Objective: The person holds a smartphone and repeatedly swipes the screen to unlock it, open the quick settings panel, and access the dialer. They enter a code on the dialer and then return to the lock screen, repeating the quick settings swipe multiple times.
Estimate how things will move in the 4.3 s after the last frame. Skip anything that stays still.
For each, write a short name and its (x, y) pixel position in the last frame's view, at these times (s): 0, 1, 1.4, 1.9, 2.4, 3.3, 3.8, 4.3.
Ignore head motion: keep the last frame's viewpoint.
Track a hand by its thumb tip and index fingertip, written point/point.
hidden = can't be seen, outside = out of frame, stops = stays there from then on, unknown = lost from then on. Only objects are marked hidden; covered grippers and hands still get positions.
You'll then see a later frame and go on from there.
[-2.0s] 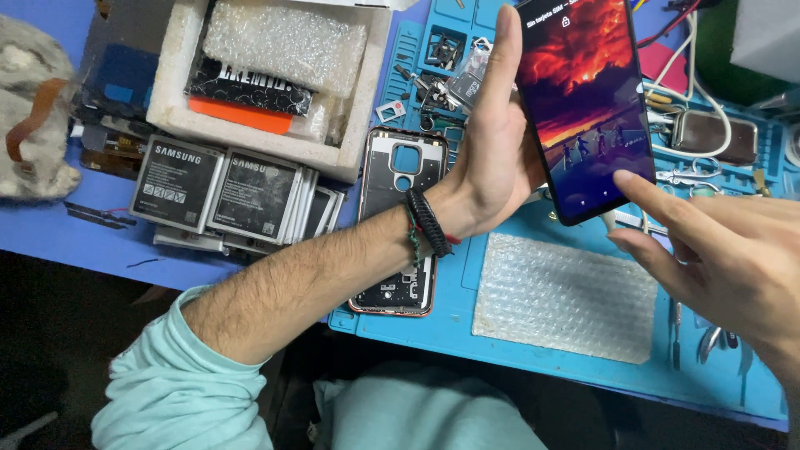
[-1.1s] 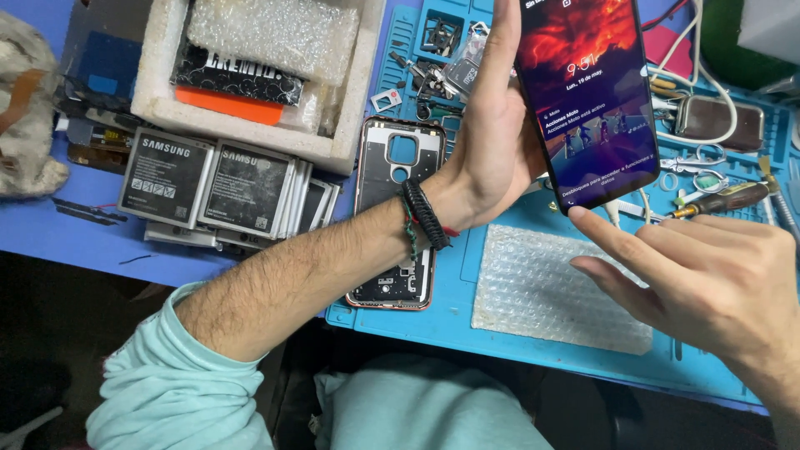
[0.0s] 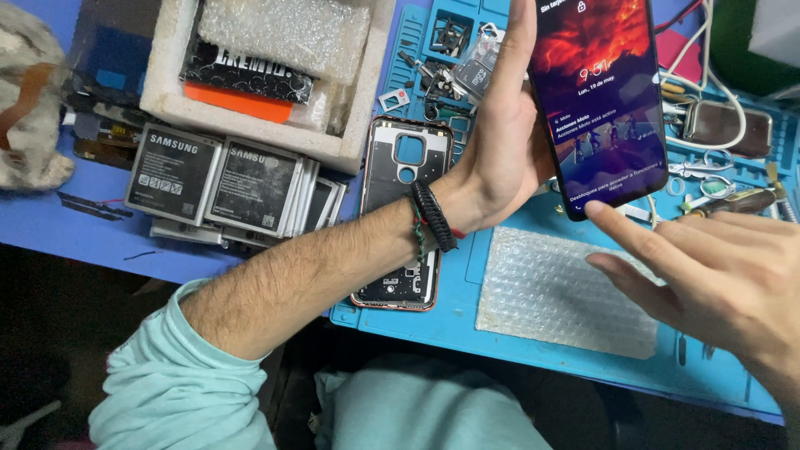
left hand: (514, 9)/(624, 13) (517, 11)/(619, 11) (518, 7)/(617, 10) (512, 21)/outside (511, 26)/outside (513, 12)/outside (509, 18)/outside (510, 25)/outside
right hand: (594, 256)/(589, 202) (599, 207)/(670, 83) (615, 159)/(663, 80) (681, 117)/(685, 81) (646, 181)/(656, 120) (647, 222)/(635, 181) (652, 219)/(643, 174) (639, 221)/(622, 177)

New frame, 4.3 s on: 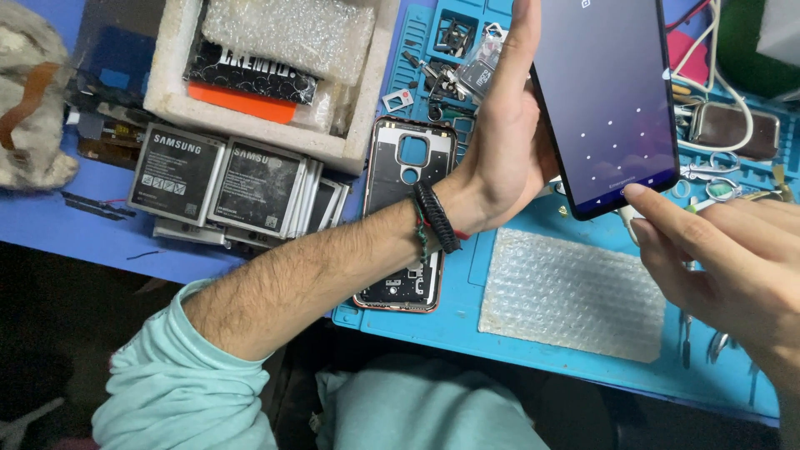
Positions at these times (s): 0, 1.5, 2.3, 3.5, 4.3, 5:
left hand: (516, 27)/outside (524, 5)/(618, 23) (533, 4)/(626, 35) (532, 3)/(630, 34) (533, 7)/(643, 52) outside/(648, 48)
right hand: (644, 224)/(627, 180) (628, 200)/(643, 136) (600, 175)/(624, 105) (589, 144)/(639, 55) (638, 172)/(687, 87) (686, 176)/(700, 118)

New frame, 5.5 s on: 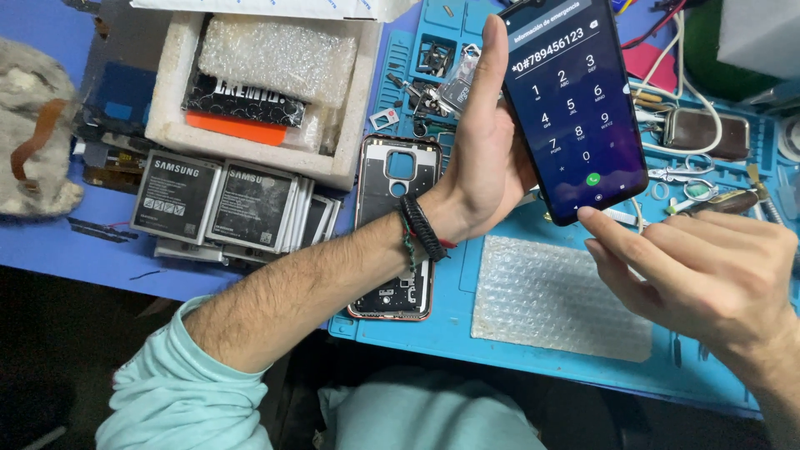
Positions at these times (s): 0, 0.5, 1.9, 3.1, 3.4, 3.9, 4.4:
black smartphone: (574, 106) (572, 107) (576, 99) (604, 108) (601, 111) (601, 105) (613, 114)
left hand: (491, 27)/(603, 62) (490, 31)/(599, 55) (494, 29)/(580, 27) (624, 88)/(658, 120) (611, 80)/(637, 98) (575, 40)/(627, 71) (589, 57)/(643, 64)
right hand: (593, 234)/(582, 212) (577, 251)/(574, 217) (665, 148)/(685, 96) (671, 103)/(596, 109) (671, 109)/(596, 100) (723, 99)/(587, 109) (724, 127)/(570, 148)

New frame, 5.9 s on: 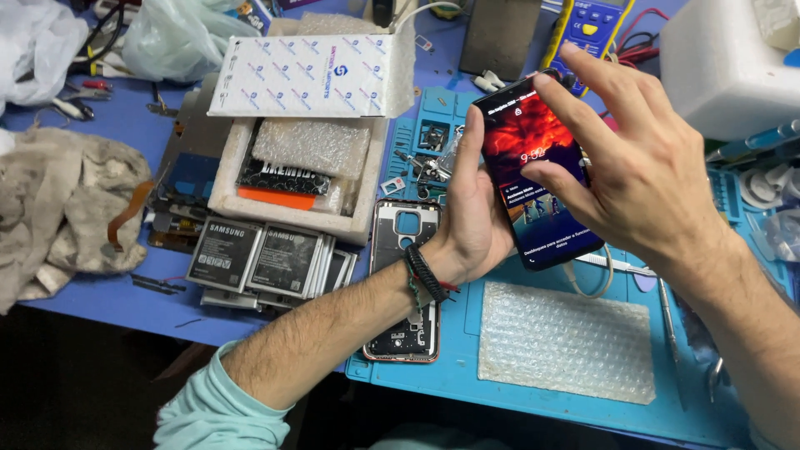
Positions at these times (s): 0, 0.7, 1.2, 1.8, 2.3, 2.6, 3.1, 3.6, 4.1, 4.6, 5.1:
left hand: (470, 109)/(557, 111) (467, 106)/(573, 130) (468, 108)/(563, 127) (471, 110)/(562, 120) (470, 111)/(541, 100) (469, 111)/(552, 114) (469, 113)/(547, 115) (470, 111)/(552, 111) (473, 113)/(559, 114) (470, 112)/(546, 114) (471, 110)/(567, 135)
right hand: (526, 172)/(544, 78) (556, 233)/(573, 175) (575, 236)/(589, 193) (529, 185)/(562, 104) (502, 208)/(517, 126) (491, 215)/(505, 139) (520, 198)/(542, 121) (513, 202)/(535, 123) (496, 225)/(503, 147) (531, 200)/(550, 129) (551, 224)/(561, 178)

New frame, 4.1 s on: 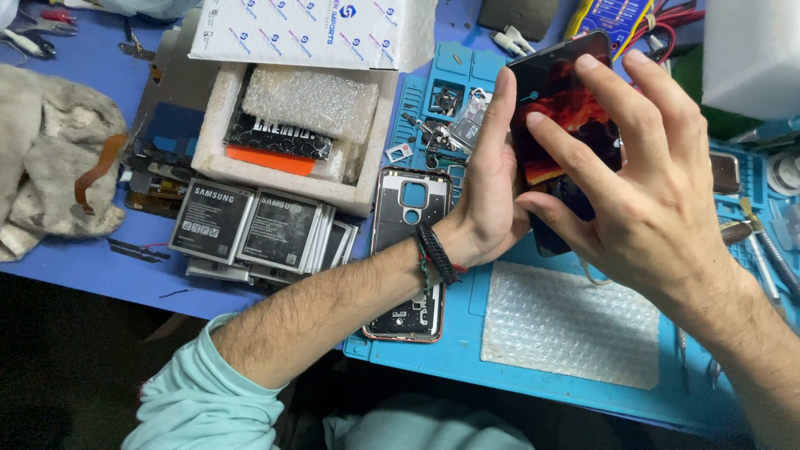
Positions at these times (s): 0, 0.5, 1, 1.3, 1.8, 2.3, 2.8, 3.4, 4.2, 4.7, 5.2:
left hand: (502, 76)/(600, 82) (499, 76)/(587, 82) (501, 72)/(611, 107) (501, 73)/(606, 107) (501, 73)/(614, 110) (503, 74)/(607, 101) (504, 74)/(597, 87) (506, 75)/(597, 85) (487, 77)/(598, 100) (487, 75)/(591, 73) (488, 72)/(602, 85)
right hand: (523, 207)/(536, 118) (563, 181)/(592, 99) (580, 209)/(597, 157) (615, 216)/(624, 166) (611, 231)/(616, 185) (597, 169)/(611, 112) (587, 120)/(613, 43) (583, 117)/(611, 47) (556, 124)/(581, 52) (532, 141)/(557, 67) (531, 166)/(548, 87)

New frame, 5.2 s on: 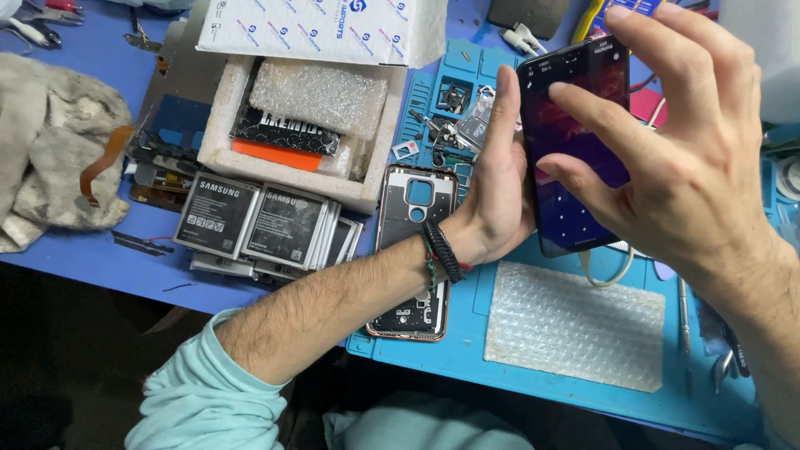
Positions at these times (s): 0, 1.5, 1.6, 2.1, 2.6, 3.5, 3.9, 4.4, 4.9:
left hand: (501, 69)/(616, 84) (500, 73)/(614, 82) (500, 74)/(614, 91) (500, 73)/(632, 102) (497, 71)/(626, 92) (498, 75)/(620, 110) (499, 72)/(625, 102) (500, 76)/(628, 111) (501, 76)/(630, 107)
right hand: (543, 165)/(562, 85) (546, 203)/(541, 109) (548, 204)/(547, 118) (542, 199)/(550, 102) (553, 204)/(556, 115) (574, 188)/(595, 97) (584, 174)/(612, 87) (600, 178)/(621, 103) (605, 172)/(630, 89)

